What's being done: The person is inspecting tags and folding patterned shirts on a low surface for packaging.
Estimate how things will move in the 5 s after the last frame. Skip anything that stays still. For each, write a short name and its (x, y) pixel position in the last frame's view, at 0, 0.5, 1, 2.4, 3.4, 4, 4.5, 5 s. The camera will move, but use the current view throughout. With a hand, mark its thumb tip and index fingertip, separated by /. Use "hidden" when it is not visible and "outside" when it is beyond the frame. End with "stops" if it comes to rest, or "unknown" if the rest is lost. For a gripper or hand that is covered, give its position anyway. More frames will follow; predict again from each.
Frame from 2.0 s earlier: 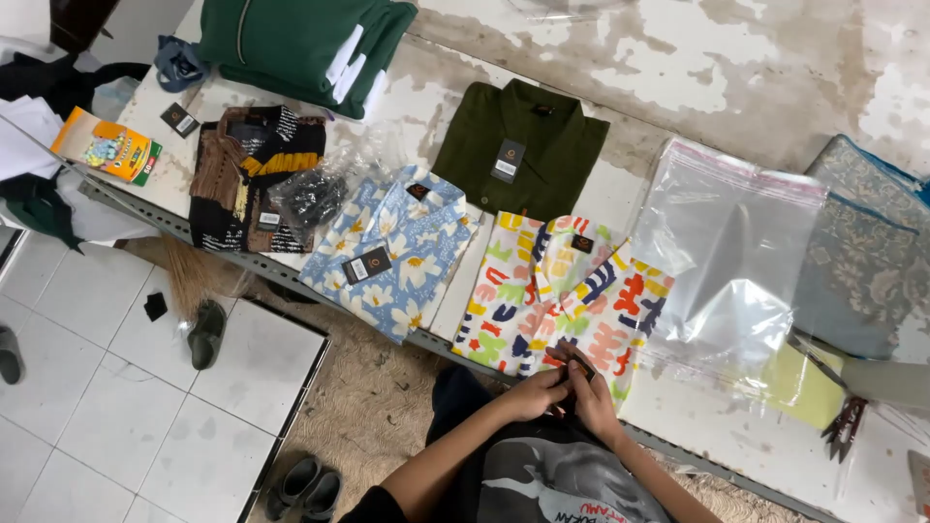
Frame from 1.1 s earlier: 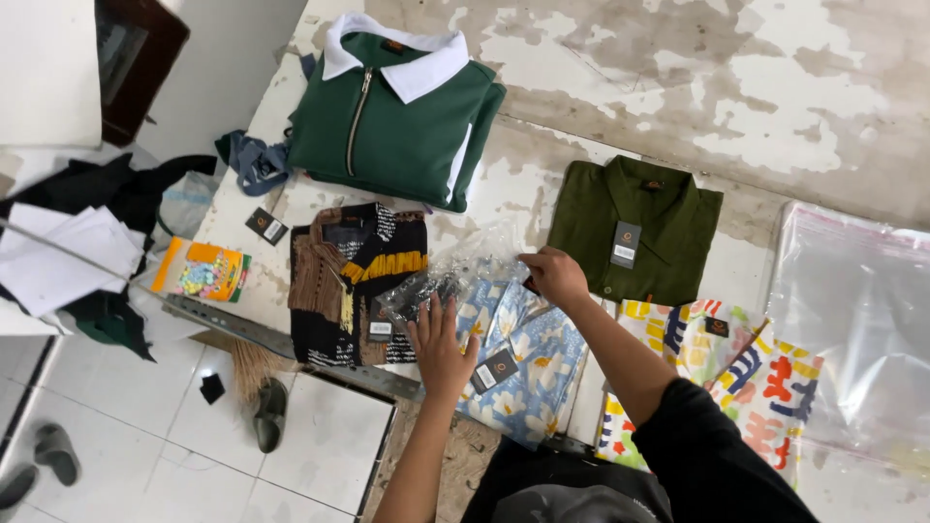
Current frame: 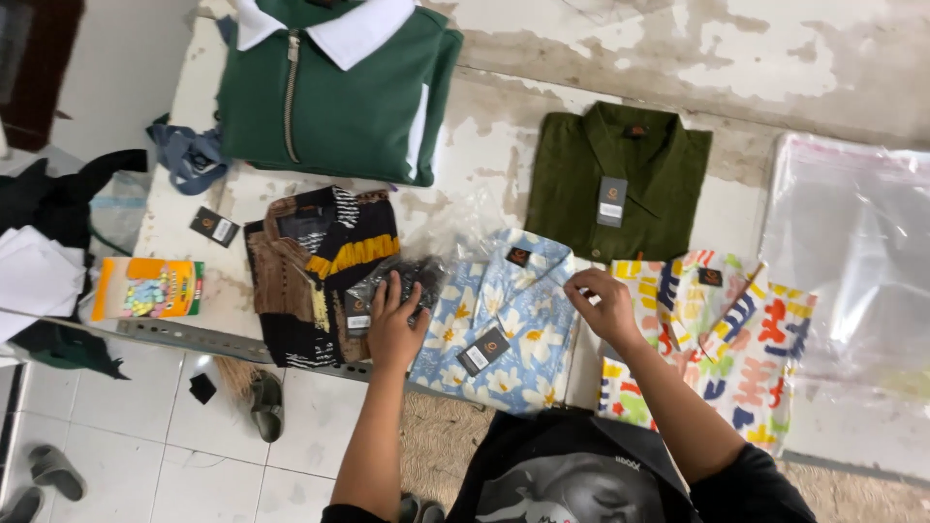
black hang tag: hidden (643, 357) (660, 368) (740, 437) (783, 505) (806, 517) (805, 514) (782, 500)
left hand: (425, 310)/(418, 285) (605, 349)/(611, 337) (656, 373)/(659, 350) (726, 420)/(729, 402) (764, 480)/(783, 473) (800, 501)/(811, 494) (807, 501)/(806, 489) (770, 463)/(800, 457)
right hand: (566, 290)/(566, 288) (698, 400)/(700, 397) (733, 413)/(737, 413) (743, 456)/(745, 427) (787, 490)/(785, 480) (802, 501)/(807, 492) (806, 496)/(799, 486) (798, 482)/(800, 472)

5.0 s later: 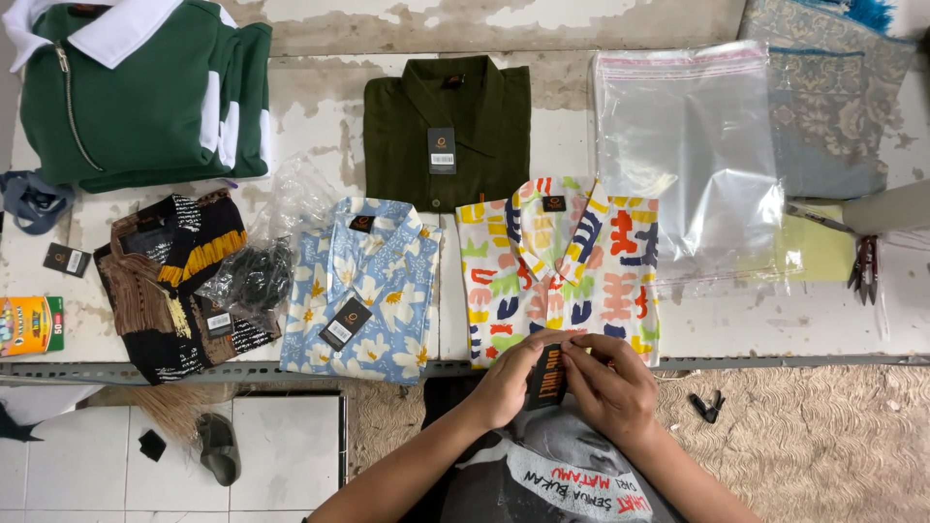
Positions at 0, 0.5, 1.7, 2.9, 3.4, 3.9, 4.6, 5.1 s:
black hang tag: (548, 375) (548, 371) hidden (580, 268) hidden hidden (579, 233) (577, 227)
left hand: (539, 344)/(579, 335) (530, 329)/(547, 336) (545, 338)/(549, 339) (564, 213)/(559, 196) (558, 205)/(558, 201) (554, 206)/(554, 197) stops
right hand: (571, 357)/(567, 346) (562, 364)/(555, 337) (578, 364)/(591, 365) (580, 217)/(577, 213) (570, 209)/(567, 211) (564, 207)/(563, 204) (573, 207)/(572, 175) (561, 209)/(567, 162)

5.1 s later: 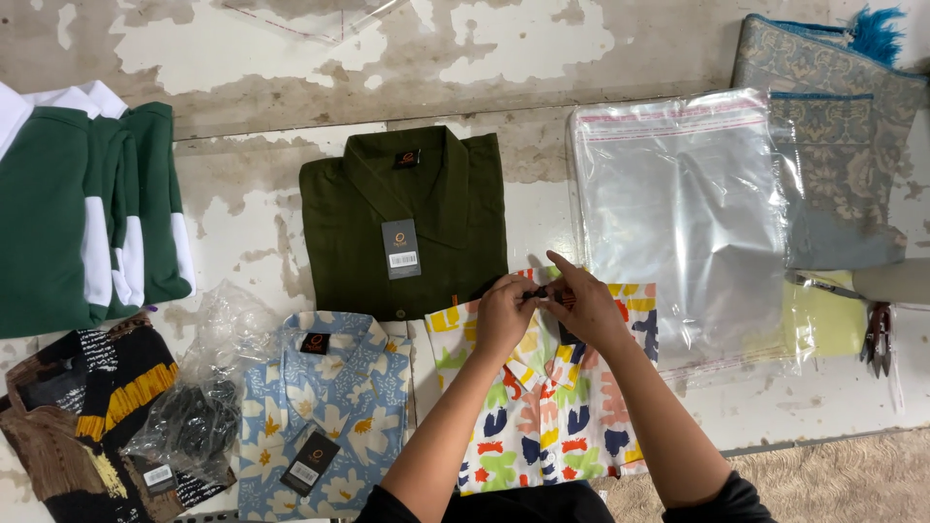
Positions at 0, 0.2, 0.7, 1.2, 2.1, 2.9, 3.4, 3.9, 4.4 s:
black hang tag: (567, 331) (567, 331) (567, 331) (566, 328) (566, 321) (544, 346) (552, 338) (547, 344) (542, 345)
left hand: (534, 299)/(535, 288) (538, 300)/(540, 285) (538, 299)/(533, 285) (540, 297)/(530, 277) (543, 296)/(537, 258) (533, 309)/(537, 271) (528, 310)/(526, 294) (543, 333)/(546, 320) (543, 329)/(544, 320)
right hand: (546, 307)/(549, 254) (547, 306)/(552, 256) (551, 299)/(559, 249) (551, 296)/(561, 265) (578, 301)/(569, 277) (551, 313)/(547, 293) (589, 323)/(587, 280) (547, 338)/(566, 299) (550, 336)/(566, 297)

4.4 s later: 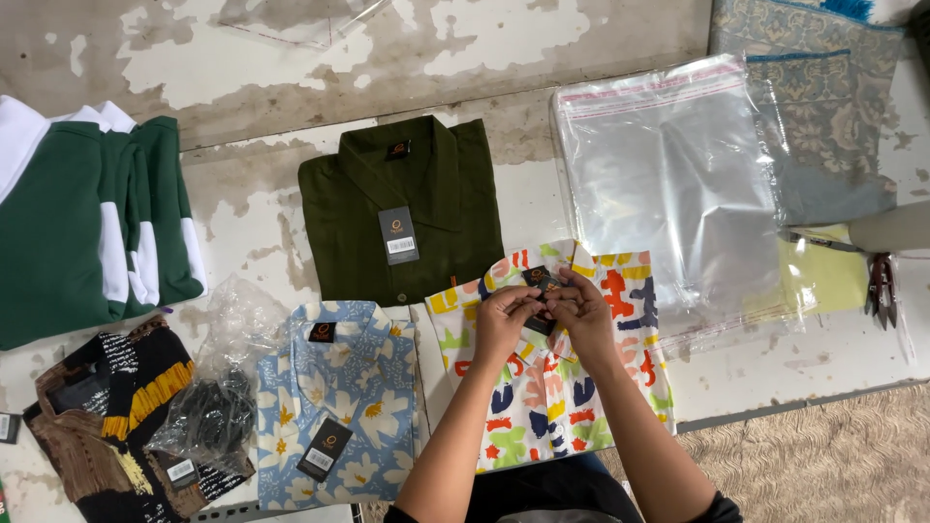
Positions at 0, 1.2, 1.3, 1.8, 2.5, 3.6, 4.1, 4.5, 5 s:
black hang tag: (541, 317) (541, 316) (541, 316) (543, 316) (542, 317) (543, 316) (567, 309) (546, 339) (548, 340)
left hand: (540, 301)/(540, 292) (535, 300)/(539, 291) (538, 302)/(541, 292) (542, 301)/(538, 292) (540, 302)/(538, 293) (541, 310)/(539, 288) (518, 382)/(502, 345) (510, 389)/(497, 350) (515, 376)/(505, 336)
right hand: (547, 308)/(560, 269) (556, 303)/(563, 285) (555, 302)/(563, 286) (556, 300)/(567, 288) (554, 302)/(567, 290) (561, 297)/(564, 289) (560, 327)/(572, 301) (540, 372)/(542, 365) (540, 373)/(555, 355)

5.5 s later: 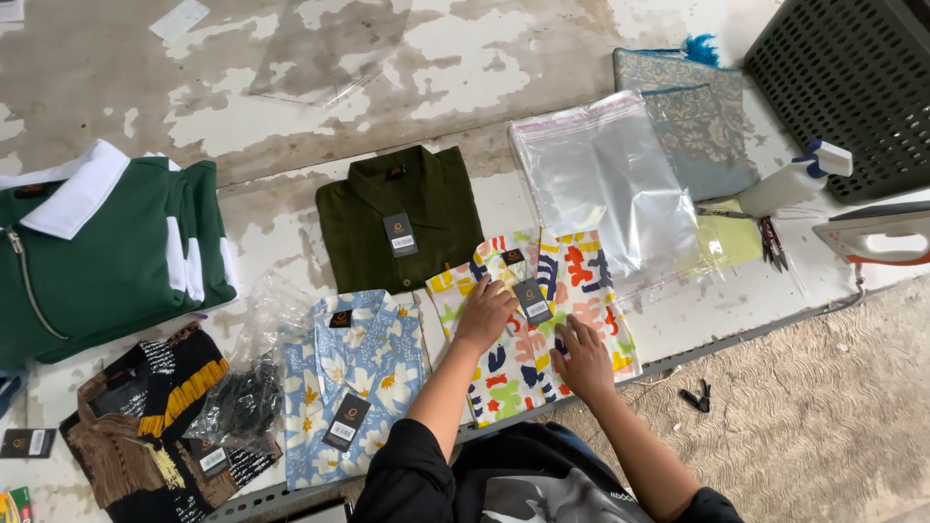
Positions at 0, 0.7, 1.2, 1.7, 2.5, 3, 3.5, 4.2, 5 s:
white shirt with multicolored abstract print: (532, 325) (532, 325) (528, 323) (524, 346) (535, 330) (595, 270) (563, 323) (564, 322) (496, 355)
black hang tag: (532, 301) (532, 301) (531, 298) (524, 326) (529, 303) (579, 245) (564, 302) (564, 301) hidden
left hand: (510, 305)/(513, 306) (513, 307)/(516, 285) (490, 384)/(476, 383) (469, 405)/(468, 382) (483, 361)/(472, 341) (532, 291)/(517, 259) (522, 317)/(506, 299) (497, 358)/(469, 340) (476, 345)/(507, 325)
right hand: (554, 350)/(558, 328) (559, 323)/(572, 316) (601, 342)/(603, 343) (597, 344)/(581, 343) (591, 320)/(588, 308) (646, 279)/(641, 266) (621, 345)/(615, 323) (631, 318)/(633, 316) (541, 346)/(529, 354)

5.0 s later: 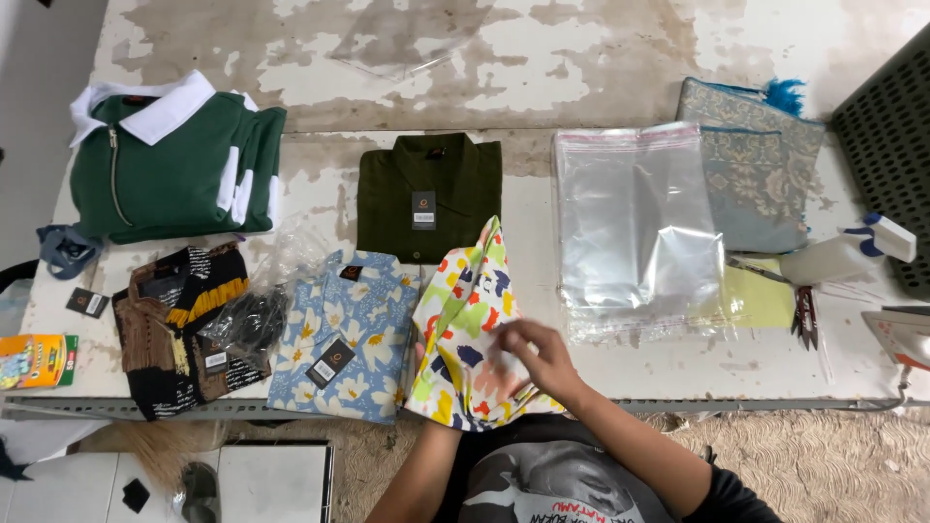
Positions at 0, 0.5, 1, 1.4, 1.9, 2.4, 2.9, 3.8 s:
white shirt with multicolored abstract print: (472, 337) (499, 356) (457, 336) (416, 317) (428, 313) (434, 320) (445, 321) (499, 316)
left hand: (459, 323)/(496, 315) (456, 341)/(494, 330) (418, 338)/(434, 325) (274, 345)/(287, 332) (314, 356)/(299, 349) (355, 361)/(343, 336) (364, 364)/(352, 339) (364, 336)/(358, 310)
right hand: (503, 332)/(491, 338) (466, 310)/(500, 289) (512, 300)/(493, 302) (580, 281)/(564, 262) (593, 324)/(619, 286) (461, 330)/(487, 314) (620, 320)/(628, 304) (635, 311)/(652, 285)

